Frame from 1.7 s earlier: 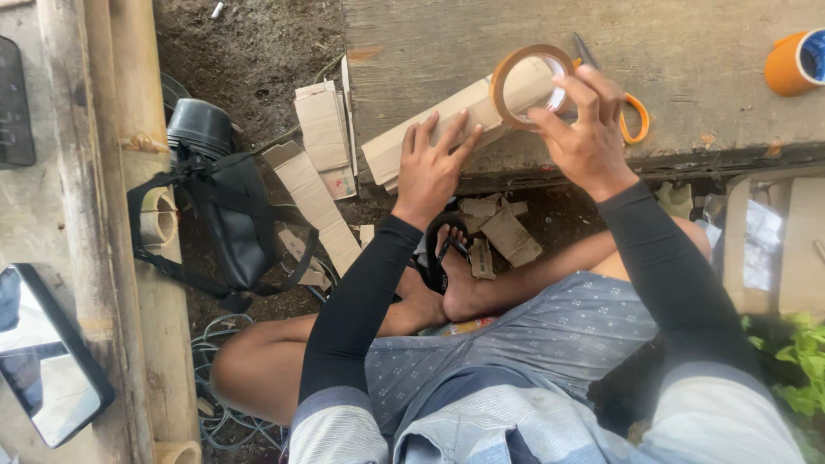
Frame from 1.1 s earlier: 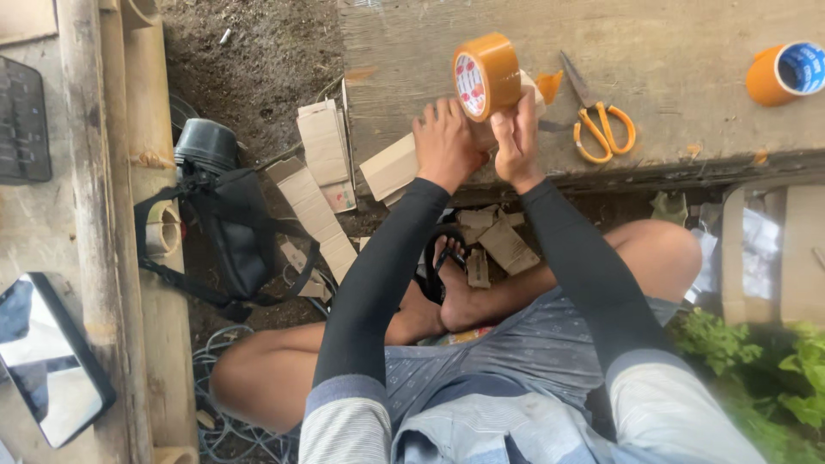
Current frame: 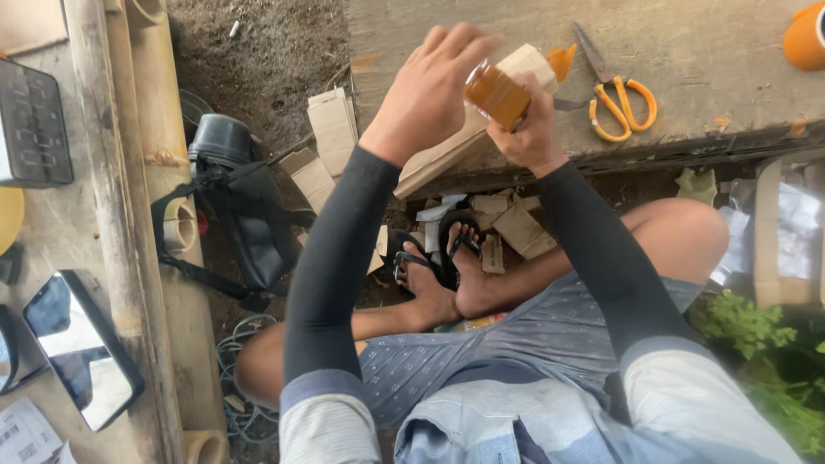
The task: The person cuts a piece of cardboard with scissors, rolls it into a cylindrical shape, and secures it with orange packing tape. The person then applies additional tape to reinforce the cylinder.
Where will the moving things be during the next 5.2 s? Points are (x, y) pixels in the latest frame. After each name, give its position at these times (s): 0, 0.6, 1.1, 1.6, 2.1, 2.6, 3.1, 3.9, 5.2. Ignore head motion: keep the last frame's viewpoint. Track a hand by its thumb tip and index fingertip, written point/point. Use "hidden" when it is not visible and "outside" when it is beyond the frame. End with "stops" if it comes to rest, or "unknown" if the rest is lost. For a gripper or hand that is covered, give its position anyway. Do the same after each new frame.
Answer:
orange packing tape roll with red and white core: (496, 94) (492, 98) (476, 92) (495, 113) (492, 113) (496, 125) (512, 177) (497, 146) (495, 133)
left hand: (449, 83)/(497, 38) (476, 72)/(476, 72) (457, 50)/(458, 59) (470, 84)/(469, 83) (455, 117)/(437, 83) (480, 146)/(440, 105) (483, 146)/(449, 114) (457, 138)/(444, 78) (463, 144)/(448, 88)
right hand: (492, 115)/(506, 83) (485, 118)/(490, 91) (494, 134)/(486, 101) (502, 127)/(493, 110) (501, 120)/(489, 115) (504, 97)/(493, 113) (524, 155)/(513, 166) (504, 130)/(497, 137) (504, 126)/(499, 125)

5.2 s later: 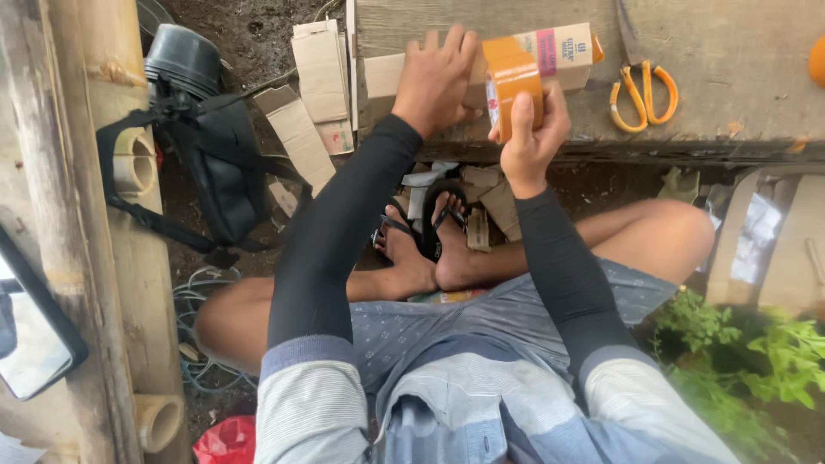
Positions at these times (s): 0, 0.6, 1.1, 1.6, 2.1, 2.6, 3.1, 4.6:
orange packing tape roll with red and white core: (516, 103) (515, 133) (512, 138) (503, 148) (487, 154) (487, 148) (496, 162) (506, 165)
rolled cardboard tube: (478, 71) (478, 65) (474, 83) (473, 71) (451, 72) (456, 71) (465, 75) (465, 75)
small dark cutter blade: (591, 82) (591, 82) (591, 82) (591, 82) (591, 82) (591, 82) (591, 82) (571, 109)
left hand: (468, 108)/(464, 41) (487, 100)/(457, 37) (472, 104)/(466, 63) (470, 105)/(463, 51) (453, 96)/(501, 45) (469, 108)/(515, 62) (505, 174)/(478, 86) (514, 164)/(471, 77)
right hand: (529, 96)/(520, 94) (528, 122)/(516, 129) (520, 125)/(512, 129) (517, 131)/(503, 138) (488, 153)/(481, 147) (490, 145)/(483, 146) (562, 119)/(556, 120) (579, 118)/(581, 105)

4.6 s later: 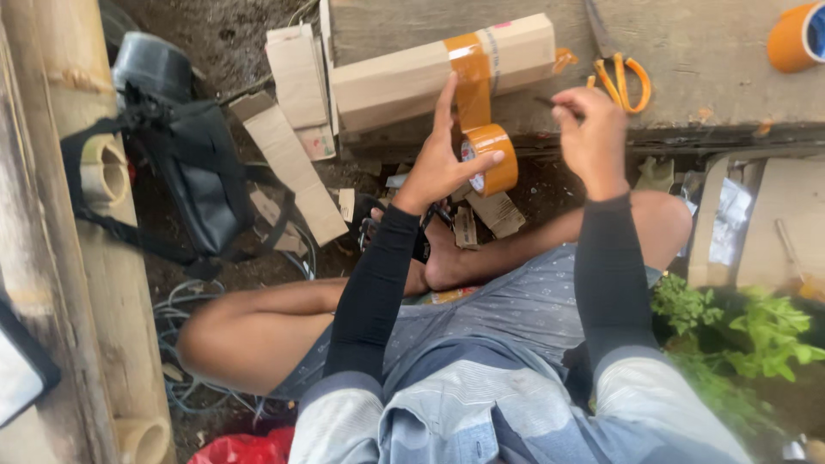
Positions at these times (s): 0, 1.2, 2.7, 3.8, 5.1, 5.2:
orange packing tape roll with red and white core: (489, 159) (457, 226) (504, 128) (498, 113) (516, 142) (519, 150)
rolled cardboard tube: (443, 72) (443, 75) (396, 99) (403, 94) (405, 90) (414, 106)
left hand: (497, 157)/(450, 74) (469, 229)/(477, 202) outside (445, 107)/(467, 16) (476, 114)/(459, 46) (473, 116)/(461, 57)
right hand: (556, 111)/(557, 97) (462, 106)/(443, 29) (517, 123)/(512, 141) (512, 117)/(513, 135) (533, 125)/(518, 134) (531, 132)/(516, 135)

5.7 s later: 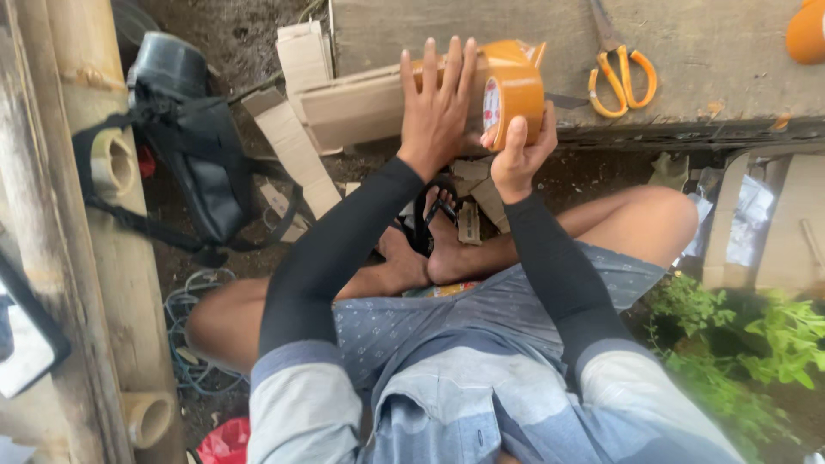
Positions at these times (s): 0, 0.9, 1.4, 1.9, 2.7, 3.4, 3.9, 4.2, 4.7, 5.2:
orange packing tape roll with red and white core: (513, 107) (516, 134) (509, 103) (514, 71) (487, 150) (487, 153) (494, 169) (491, 172) (487, 172) (471, 245)
rolled cardboard tube: (415, 95) (415, 88) (406, 76) (412, 66) (401, 69) stops
small dark cutter blade: (567, 101) (567, 101) (567, 101) (567, 101) (567, 101) (567, 101) (552, 82) (501, 104) (524, 98) (547, 93)
left hand: (482, 125)/(468, 34) (483, 107)/(454, 67) (466, 107)/(474, 30) (480, 85)/(469, 25) (465, 97)/(514, 37) (500, 169)/(480, 99) (507, 168)/(456, 74) (505, 170)/(452, 73) (502, 176)/(461, 89) (484, 253)/(497, 227)
right hand: (522, 114)/(515, 100) (530, 126)/(520, 128) (523, 106)/(513, 111) (538, 47)/(513, 69) (494, 144)/(484, 147) (522, 130)/(505, 134) (556, 91)/(556, 80) (526, 108)/(515, 107) (473, 90)/(466, 24) (474, 98)/(468, 22)

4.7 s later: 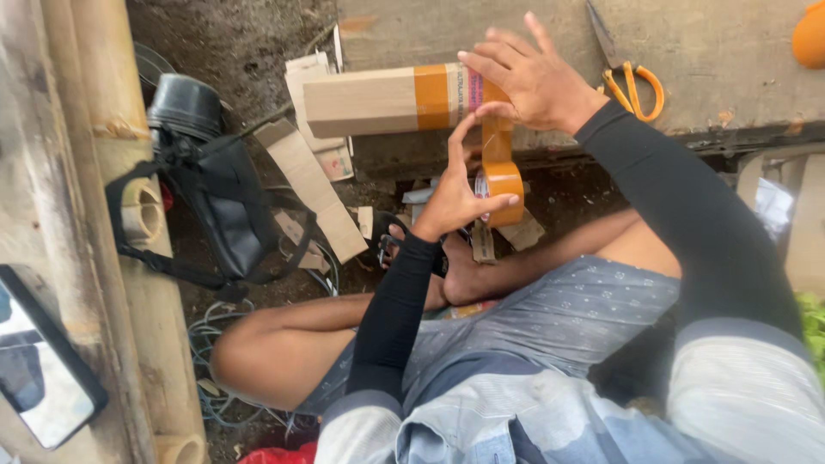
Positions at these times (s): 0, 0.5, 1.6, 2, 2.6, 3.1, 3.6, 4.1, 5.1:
orange packing tape roll with red and white core: (499, 193) (486, 264) (387, 223) (427, 176) (392, 127) (362, 84) (374, 60) (630, 63) (540, 127)
rolled cardboard tube: (407, 99) (412, 96) (463, 131) (451, 145) (450, 94) (465, 14) (492, 18) (560, 0) (560, 0)
small dark cutter blade: (532, 117) (554, 107) stops
left hand: (514, 197)/(470, 115) (500, 272)/(511, 245) (409, 242)/(415, 152) (443, 223)/(467, 57) unknown
right hand: (481, 115)/(471, 53) (482, 121)/(472, 50) (615, 173)/(631, 130) (481, 168)/(486, 123) (493, 118)/(460, 53) (491, 39)/(438, 1) outside (686, 104)/outside (555, 70)/(519, 87)

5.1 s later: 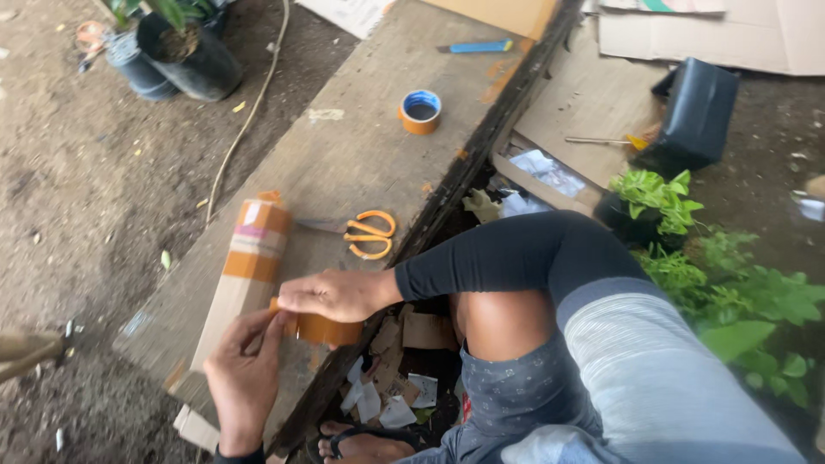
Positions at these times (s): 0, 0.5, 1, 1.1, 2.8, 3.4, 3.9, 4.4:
orange packing tape roll with red and white core: (322, 324) (297, 308) (296, 325) (285, 325) (220, 309) (305, 318) (304, 313) (278, 323)
rolled cardboard tube: (241, 284) (241, 284) (241, 284) (241, 284) (265, 267) (245, 276) (245, 276) (252, 269)
left hand: (280, 317)/(276, 310) (257, 317)/(252, 313) (238, 332)/(232, 330) (229, 336)/(225, 337) (149, 280)/(146, 286) (206, 297)/(215, 302) (218, 299)/(231, 305) (241, 303)/(246, 308)
right hand: (284, 304)/(286, 319) (317, 312)/(289, 267) (340, 361)/(305, 331) (336, 359)/(298, 326) (303, 257)/(237, 250) (283, 319)/(292, 318) (270, 317)/(287, 322) (260, 315)/(274, 318)

